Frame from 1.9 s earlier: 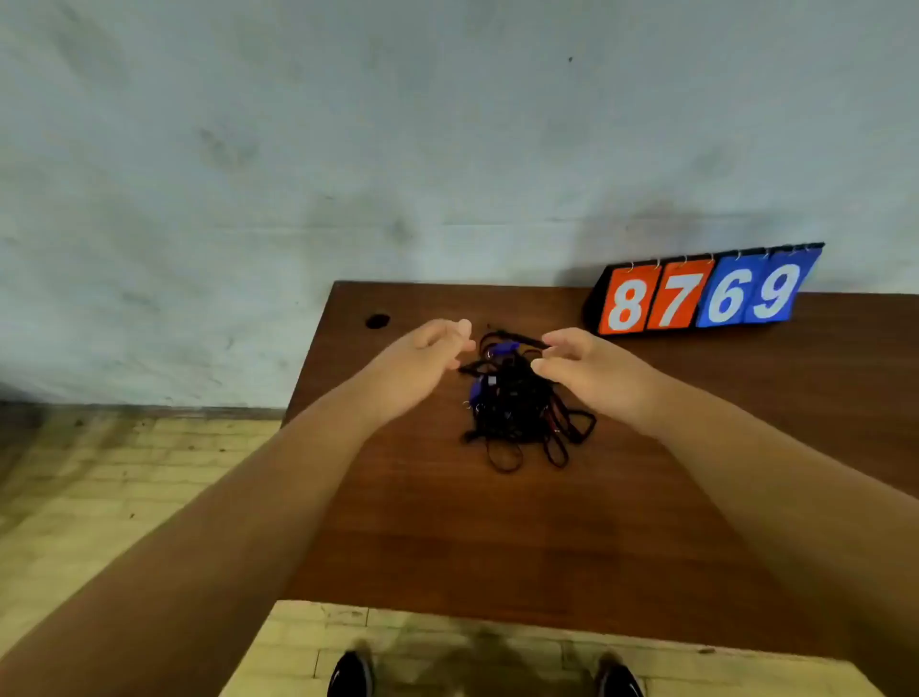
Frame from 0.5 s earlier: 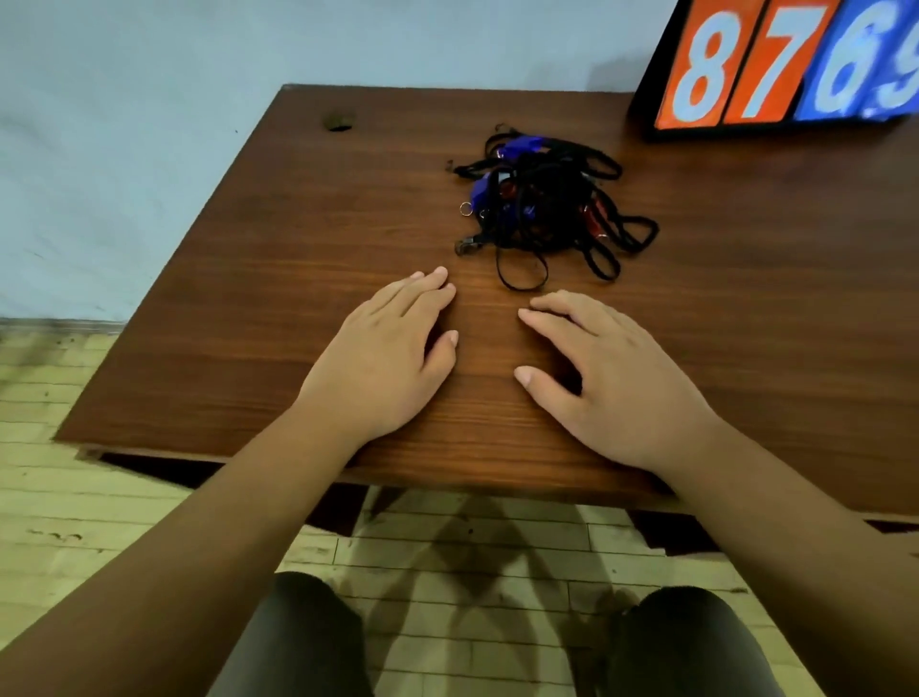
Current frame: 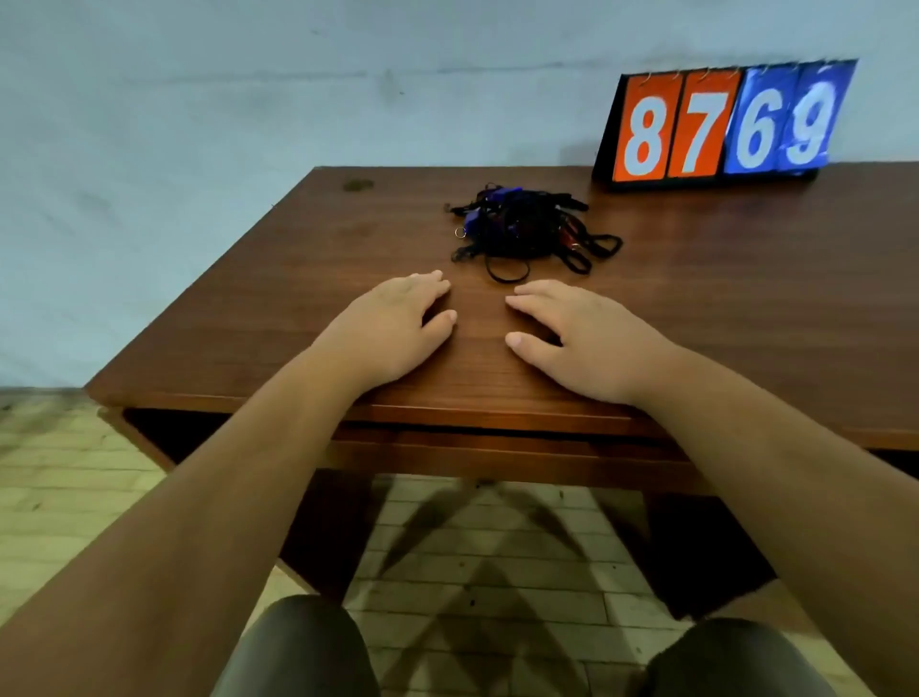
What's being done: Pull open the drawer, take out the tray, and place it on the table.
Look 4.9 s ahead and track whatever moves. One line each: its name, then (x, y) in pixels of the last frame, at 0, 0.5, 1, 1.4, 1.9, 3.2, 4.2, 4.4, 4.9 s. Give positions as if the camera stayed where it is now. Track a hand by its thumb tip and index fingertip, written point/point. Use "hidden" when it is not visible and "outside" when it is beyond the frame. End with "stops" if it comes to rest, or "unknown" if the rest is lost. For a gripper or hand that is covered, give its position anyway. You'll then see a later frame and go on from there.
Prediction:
wooden pull-out drawer: (524, 460) (524, 460) (524, 460) (524, 460) (527, 445) (522, 517) (525, 531) stops
black plastic tray: hidden hidden hidden hidden hidden (507, 597) (502, 606) (498, 603) (519, 631)
left hand: (456, 313)/(450, 275) (429, 353)/(431, 320) (415, 459)/(426, 398) (392, 507)/(400, 444) (402, 496)/(407, 424) (309, 634)/(376, 628) (308, 580)/(275, 509) (303, 571)/(302, 550) (259, 564)/(274, 563)
right hand: (508, 335)/(506, 293) (540, 374)/(530, 327) (573, 475)/(565, 387) (579, 531)/(548, 492) (559, 515)/(555, 445) (633, 666)/(584, 675) (729, 599)/(711, 529) (731, 607)/(704, 567) (774, 572)/(741, 562)

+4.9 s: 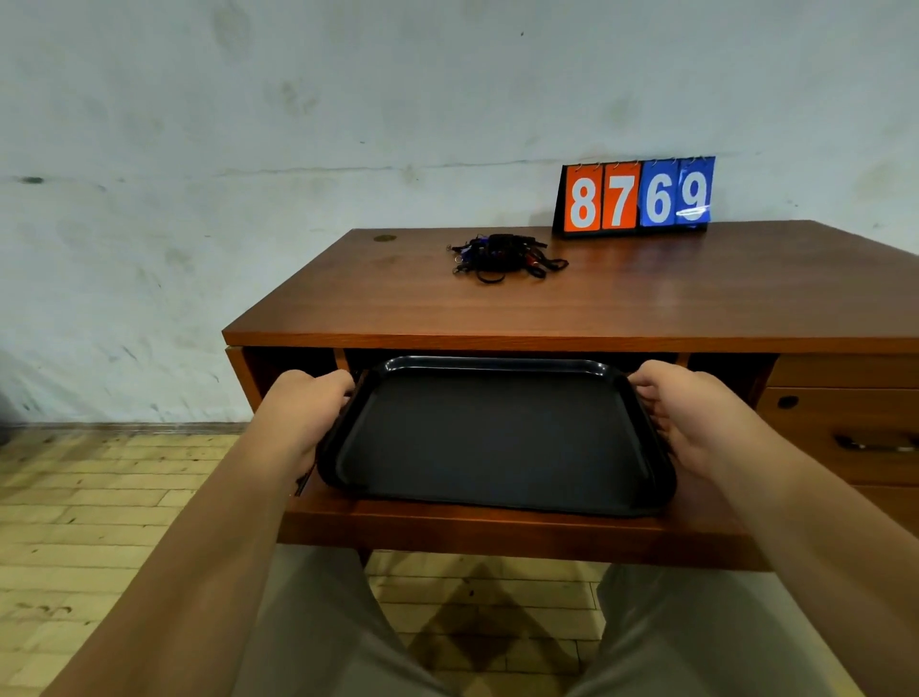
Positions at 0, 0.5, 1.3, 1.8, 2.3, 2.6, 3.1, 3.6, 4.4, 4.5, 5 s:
wooden pull-out drawer: (517, 525) (517, 525) (517, 525) (517, 525) (517, 525) (517, 525) (517, 525) (515, 469) (515, 428) (512, 427) (509, 407)
black plastic tray: (495, 435) (493, 400) (495, 329) (487, 306) (485, 299) stops
left hand: (348, 390)/(351, 404) (328, 349)/(335, 361) (364, 295)/(332, 286) (375, 267)/(357, 266) (380, 268)/(364, 262) (375, 275)/(370, 263) (371, 355)/(355, 314) (446, 518)/(465, 484) (447, 435)/(465, 414) (448, 438)/(464, 412) (453, 438)/(464, 382)
right hand: (630, 381)/(620, 391) (643, 351)/(629, 367) (619, 294)/(615, 297) (599, 276)/(610, 290) (582, 263)/(575, 283) (576, 261)/(570, 275) (546, 330)/(538, 318) (524, 516)/(511, 473) (531, 430)/(522, 420) (537, 426)/(526, 417) (543, 444)/(534, 424)

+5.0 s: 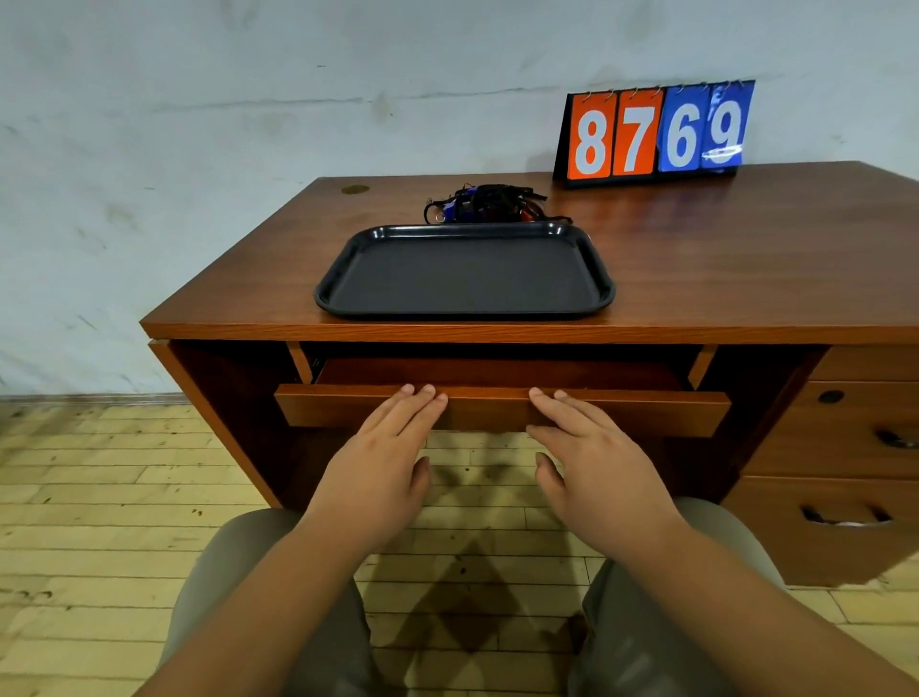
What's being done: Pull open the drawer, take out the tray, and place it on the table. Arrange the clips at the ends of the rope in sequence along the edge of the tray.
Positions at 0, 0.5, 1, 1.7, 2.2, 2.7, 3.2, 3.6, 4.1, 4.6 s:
wooden pull-out drawer: (500, 395) (499, 385) (435, 385) stops
blue whistle clip: hidden hidden hidden (450, 201) (450, 201) (450, 204) (449, 207) (449, 204) (447, 192) (437, 173)
red whistle clip: hidden hidden hidden (527, 210) (527, 210) (527, 210) (525, 204) (527, 198) (529, 197) (532, 161)
left hand: (430, 453)/(442, 385) (425, 439)/(435, 366) (431, 418)/(442, 359) (432, 238)/(453, 243) (448, 217)/(453, 212) (455, 196)/(451, 200) (442, 210)/(446, 203) (444, 209)/(445, 204) (434, 196)/(441, 192) (429, 187)/(433, 180)
right hand: (538, 460)/(528, 433) (533, 448)/(520, 406) (514, 438)/(496, 399) (543, 218)/(524, 226) (526, 204)/(513, 206) (536, 188)/(520, 186) (526, 209)/(516, 201) (521, 213)/(521, 204) (527, 206)/(522, 197) (524, 176)/(520, 159)

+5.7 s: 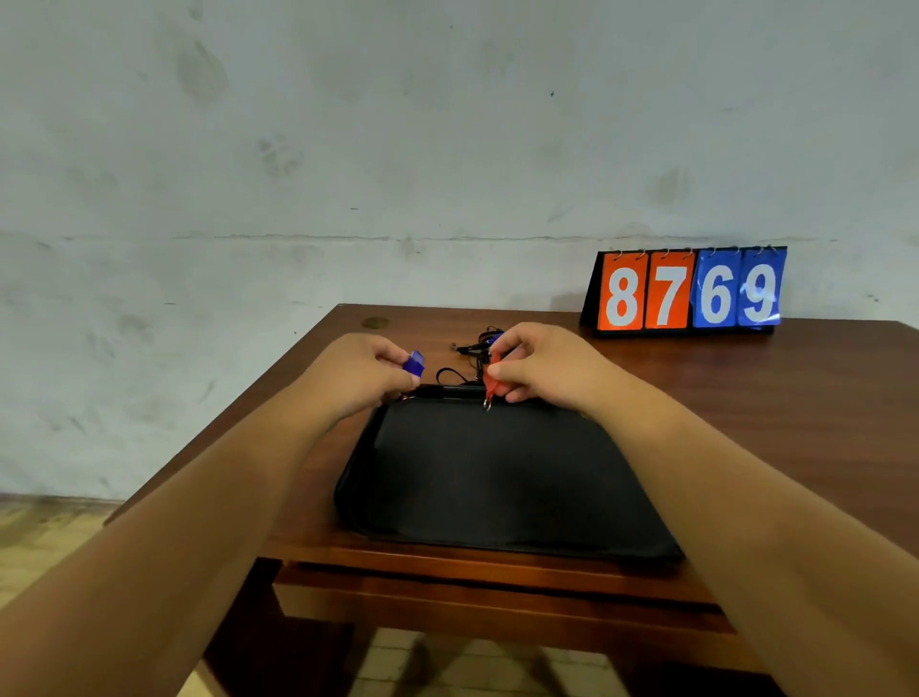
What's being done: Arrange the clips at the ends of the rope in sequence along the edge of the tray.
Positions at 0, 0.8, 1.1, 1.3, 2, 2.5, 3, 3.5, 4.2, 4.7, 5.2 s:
bundle of black lanyards: (485, 349) (485, 349) (485, 349) (485, 349) (485, 349) (485, 349) (485, 349) (485, 349) (485, 349) (522, 355) (535, 349)
blue whistle clip: (414, 365) (406, 403) (408, 412) (407, 412) (405, 409) stops
red whistle clip: (492, 378) (426, 413) stops
blue whistle clip: hidden hidden hidden hidden hidden hidden hidden hidden hidden (494, 361) (477, 341)
left hand: (414, 383)/(411, 364) (413, 404)/(402, 394) (403, 399)/(402, 398) (403, 399)/(397, 406) (399, 394)/(397, 402) (394, 389)/(395, 403) (385, 384)/(391, 391) (424, 340)/(432, 347) (498, 367)/(502, 364) (489, 365)/(496, 353) (480, 342)/(491, 336)
right hand: (495, 369)/(492, 353) (428, 394)/(429, 384) (428, 397)/(426, 388) (429, 397)/(426, 385) (429, 395)/(424, 386) (427, 392)/(424, 385) (445, 381)/(434, 382) (526, 342)/(512, 345) (521, 370)/(508, 365) (535, 366)/(519, 351) (559, 348)/(545, 347)

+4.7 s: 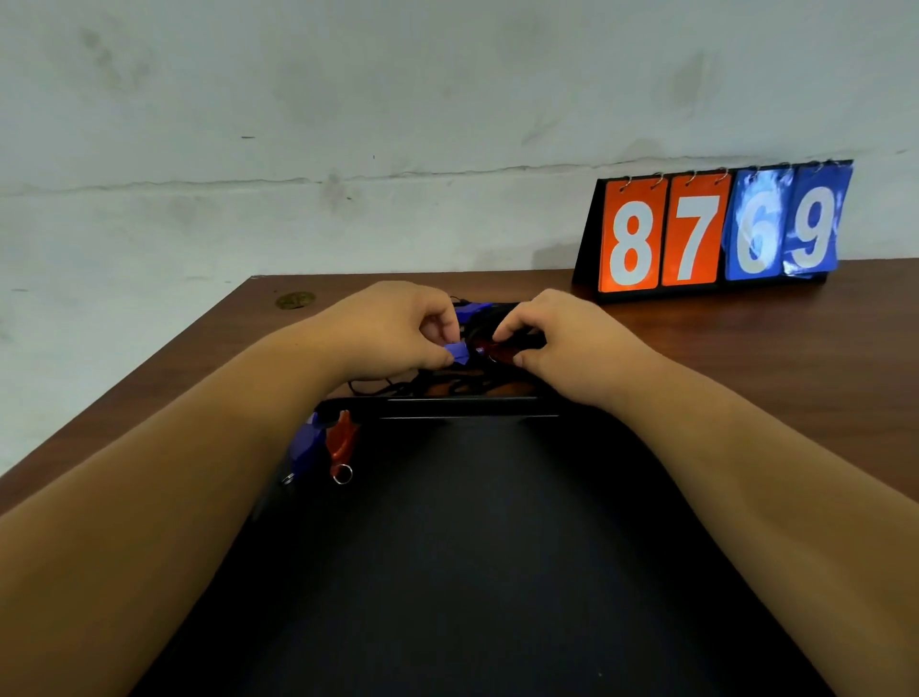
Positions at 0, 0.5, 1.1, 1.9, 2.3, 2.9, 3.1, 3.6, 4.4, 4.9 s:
bundle of black lanyards: (495, 345) (515, 339) (465, 356) stops
blue whistle clip: (455, 352) (429, 324) (428, 321) (427, 295) (393, 359) (383, 427) (387, 422) (379, 441) stops
red whistle clip: hidden (511, 360) (516, 357) (498, 326) (469, 353) (425, 439) (422, 439) (427, 438) (420, 442) (409, 437)
left hand: (447, 359)/(457, 341) (432, 325)/(449, 315) (429, 322)/(442, 309) (423, 306)/(444, 265) (394, 367)/(401, 331) (376, 442)/(386, 394) (379, 443)/(389, 395) (382, 448)/(395, 413) (361, 393)/(384, 393) (376, 421)/(387, 398)
right hand: (516, 356)/(493, 334) (551, 327)/(530, 327) (520, 335)/(514, 335) (494, 335)/(492, 305) (481, 356)/(454, 331) (437, 437)/(401, 420) (425, 404)/(403, 408) (422, 413)/(417, 405) (418, 416)/(405, 402) (408, 403)/(400, 402)

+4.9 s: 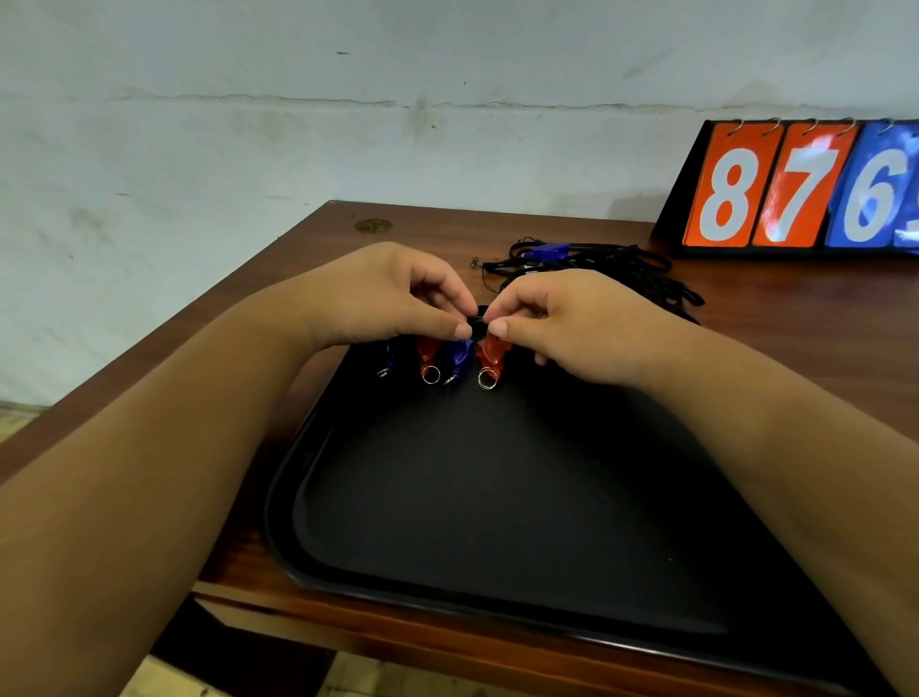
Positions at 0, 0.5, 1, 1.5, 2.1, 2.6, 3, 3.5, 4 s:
red whistle clip: (548, 283) (548, 283) (548, 283) (548, 283) (548, 283) (548, 283) (548, 283) (566, 294) (576, 299)
left hand: (465, 332)/(476, 313) (441, 316)/(461, 306) (428, 339)/(457, 312) (436, 322)/(465, 310) (464, 277)/(467, 285) (524, 246)/(535, 257) (522, 271)/(539, 268) (538, 282)/(547, 274) (521, 245)/(540, 231)
right hand: (495, 321)/(485, 320) (493, 323)/(488, 324) (488, 331)/(482, 323) (482, 330)/(464, 327) (577, 260)/(556, 282) (674, 208)/(646, 218) (609, 267)/(584, 254) (592, 300)/(574, 269) (592, 299)/(593, 277)

